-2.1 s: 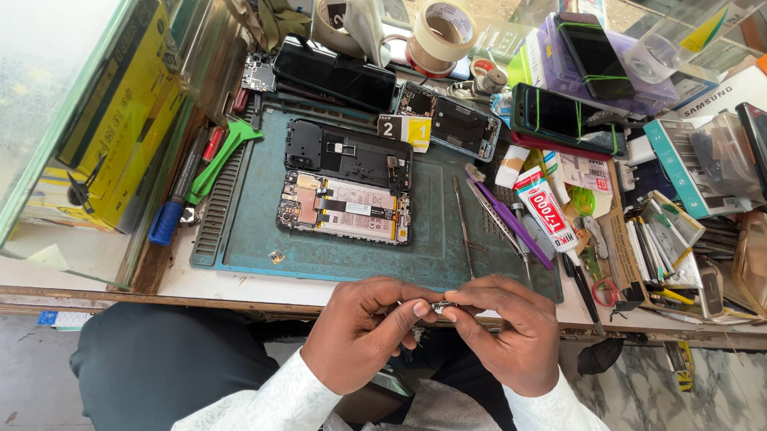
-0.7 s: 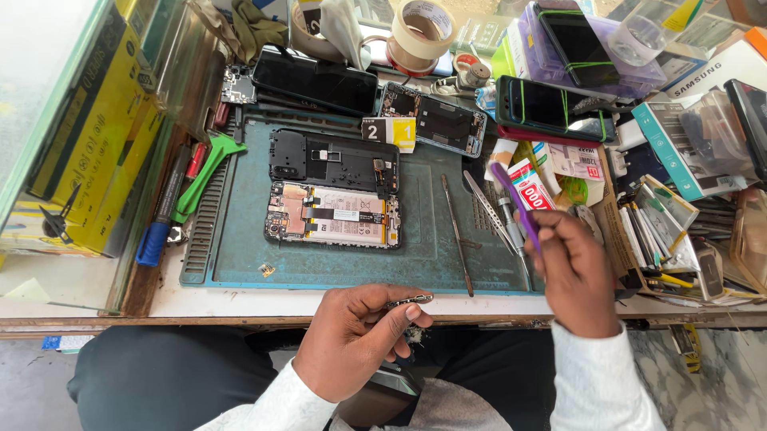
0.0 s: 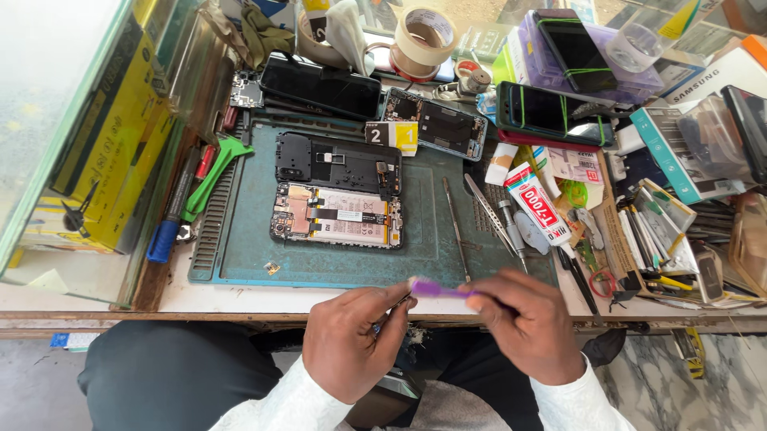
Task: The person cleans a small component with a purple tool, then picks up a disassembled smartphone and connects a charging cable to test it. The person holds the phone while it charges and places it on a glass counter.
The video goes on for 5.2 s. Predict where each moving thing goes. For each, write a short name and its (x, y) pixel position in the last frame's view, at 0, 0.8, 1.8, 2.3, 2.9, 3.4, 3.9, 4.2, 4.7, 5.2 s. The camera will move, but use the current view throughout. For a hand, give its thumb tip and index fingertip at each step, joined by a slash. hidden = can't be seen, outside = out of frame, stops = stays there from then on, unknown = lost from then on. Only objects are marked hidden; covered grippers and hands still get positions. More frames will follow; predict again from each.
purple toothbrush: (461, 293) (457, 287) (473, 283) (458, 290) (454, 295) (465, 301) (475, 284) (470, 284) (455, 292) (489, 250)
right hand: (468, 297)/(469, 283) (464, 293)/(472, 290) (469, 287)/(475, 285) (467, 293)/(475, 290) (463, 300)/(470, 293) (468, 298)/(475, 295) (472, 289)/(480, 283) (470, 291)/(476, 284) (465, 299)/(472, 291) (502, 261)/(504, 253)

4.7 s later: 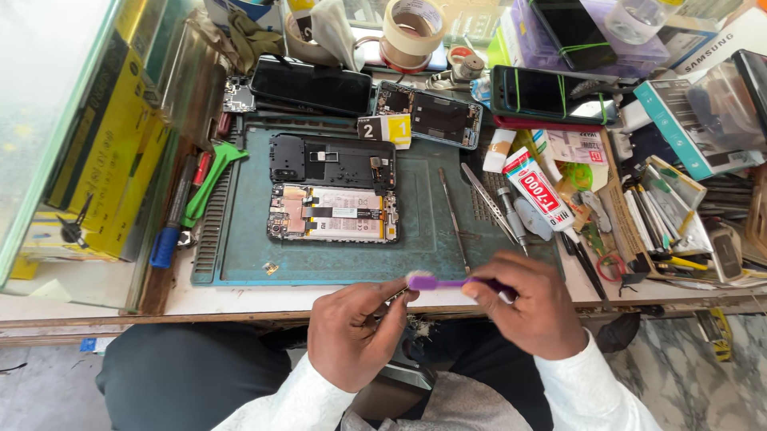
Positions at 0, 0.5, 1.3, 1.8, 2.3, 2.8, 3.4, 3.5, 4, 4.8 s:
purple toothbrush: (460, 284) (495, 239) (494, 218) stops
small circuit board: (394, 297) (402, 295) (410, 300) (401, 292) (391, 288) (394, 273) (421, 252) (422, 251) (411, 245) (412, 240)
left hand: (403, 299)/(409, 277) (401, 302)/(410, 281) (413, 306)/(422, 277) (406, 296)/(415, 274) (397, 291)/(405, 264) (385, 286)/(398, 245) (349, 260)/(322, 180) (345, 259)/(311, 168) (347, 259)/(277, 175) (303, 221)/(255, 167)
right hand: (471, 290)/(478, 282) (508, 250)/(510, 242) (443, 292)/(430, 268) (390, 206)/(387, 182) (425, 214)/(411, 214) (406, 279)/(407, 258) (430, 261)/(437, 243) (430, 262)/(436, 243) (421, 253)/(417, 231) (416, 246)/(413, 223)

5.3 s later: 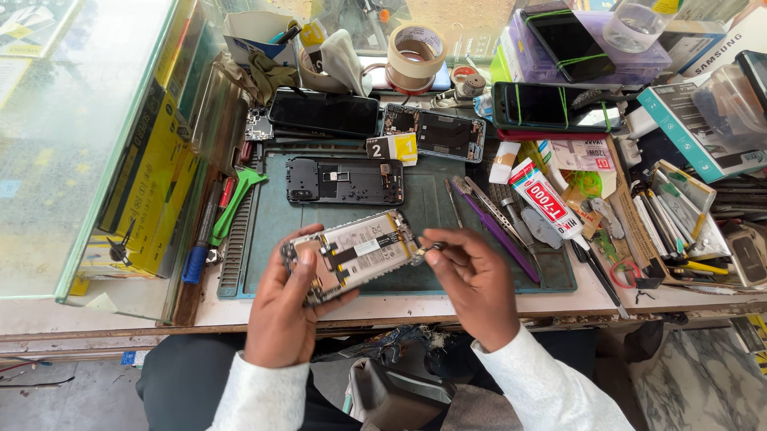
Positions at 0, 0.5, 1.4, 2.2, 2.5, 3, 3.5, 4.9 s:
small circuit board: (428, 249) (462, 298) (459, 321) (442, 317) (436, 320) (437, 321) (433, 322) (428, 329)
disassembled smartphone with exposed battery: (352, 255) (385, 352) (416, 380) (429, 383) (429, 385) stops
left hand: (304, 252)/(317, 228) (272, 362)/(355, 330) (401, 353)/(435, 330) (434, 340)/(448, 328) (430, 341)/(446, 327) (432, 342)/(447, 330) (433, 342)/(448, 331) (429, 341)/(444, 344)
right hand: (431, 258)/(429, 235) (470, 308)/(465, 287) (482, 336)/(483, 322) (463, 326)/(468, 309) (455, 330)/(456, 310) (453, 333)/(455, 311) (452, 335)/(452, 314) (447, 342)/(448, 322)

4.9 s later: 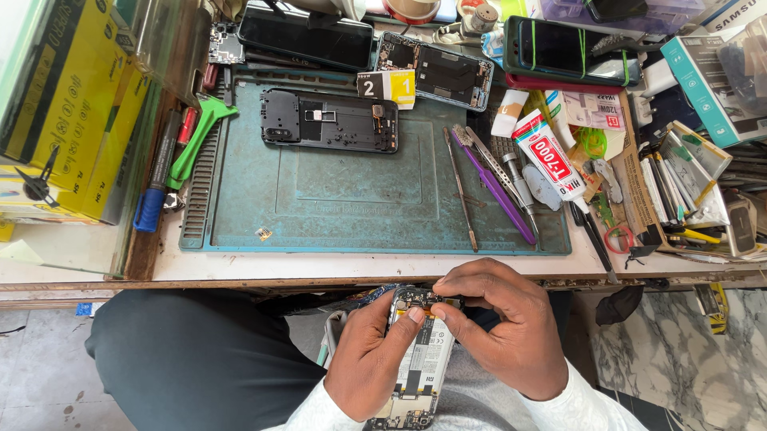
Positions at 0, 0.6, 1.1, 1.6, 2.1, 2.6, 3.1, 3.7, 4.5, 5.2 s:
small circuit board: (419, 297) (421, 298) (422, 300) (425, 299) (426, 304) (425, 305) (422, 305) (404, 285) (350, 245) (348, 246)
disassembled smartphone with exposed battery: (416, 359) (417, 360) (423, 362) (427, 363) (429, 363) (429, 363) (428, 363) (410, 346) (383, 299) (382, 300)
left hand: (420, 309)/(434, 312) (423, 313)/(438, 312) (424, 325)/(425, 309) (427, 327)/(421, 306) (426, 330)/(408, 302) (430, 316)/(434, 325) (427, 314)/(430, 328) (394, 296)/(411, 280) (340, 269)/(366, 255) (336, 271)/(363, 259)
right hand: (440, 311)/(442, 291) (440, 306)/(438, 285) (438, 313)/(441, 295) (440, 312)/(446, 297) (443, 315)/(449, 300) (445, 317)/(445, 301) (444, 316)/(444, 301) (452, 307)/(438, 268) (399, 351)/(395, 304) (402, 355)/(391, 322)

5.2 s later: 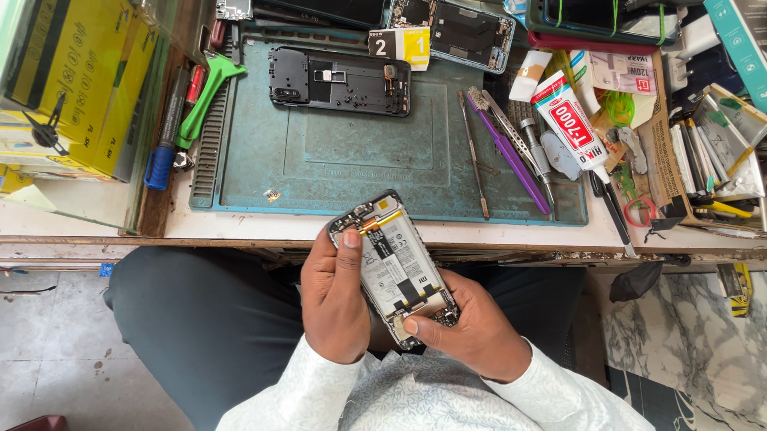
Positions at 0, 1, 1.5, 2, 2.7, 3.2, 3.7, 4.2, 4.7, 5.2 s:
small circuit board: (358, 213) (375, 229) (342, 213) hidden hidden hidden hidden hidden hidden hidden
disassembled smartphone with exposed battery: (392, 268) (398, 273) (388, 260) (445, 298) (444, 294) (441, 297) (445, 300) (448, 317) (397, 350) (400, 332)
left hand: (346, 236)/(374, 227) (364, 247)/(387, 238) (331, 236)/(352, 221) (421, 328)/(423, 297) (427, 322)/(423, 290) (426, 323)/(425, 290) (426, 323)/(423, 292) (433, 338)/(437, 309) (391, 379)/(386, 326) (397, 342)/(380, 296)
right hand: (411, 323)/(400, 291) (403, 320)/(393, 287) (415, 320)/(408, 276) (492, 255)/(486, 220) (466, 292)/(459, 256) (468, 289)/(466, 263) (468, 287)/(463, 263) (471, 288)/(466, 261) (447, 327)/(420, 275) (448, 355)/(425, 284)

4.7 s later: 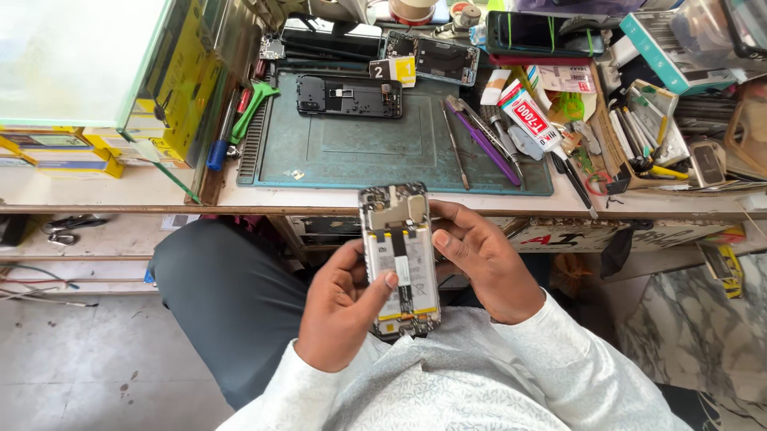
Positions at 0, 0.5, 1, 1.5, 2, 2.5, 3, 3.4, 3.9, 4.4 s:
disassembled smartphone with exposed battery: (400, 261) (404, 253) (419, 218) (414, 156) (469, 73) (505, 47) (533, 63) (411, 53) outside outside
black smartphone: (750, 24) (750, 24) (750, 24) outside outside outside outside outside hidden hidden
left hand: (396, 276)/(393, 246) (402, 264)/(389, 233) (419, 224)/(408, 196) (413, 158)/(404, 137) (469, 74)/(462, 55) (508, 49)/(496, 34) (533, 65)/(521, 46) (415, 66)/(391, 38) outside outside
right hand: (437, 237)/(419, 211) (439, 261)/(422, 218) (756, 50)/outside (750, 52)/outside (764, 44)/outside (642, 87)/(679, 55) (711, 3)/(672, 15) outside/(505, 49) (25, 263)/(48, 264) outside

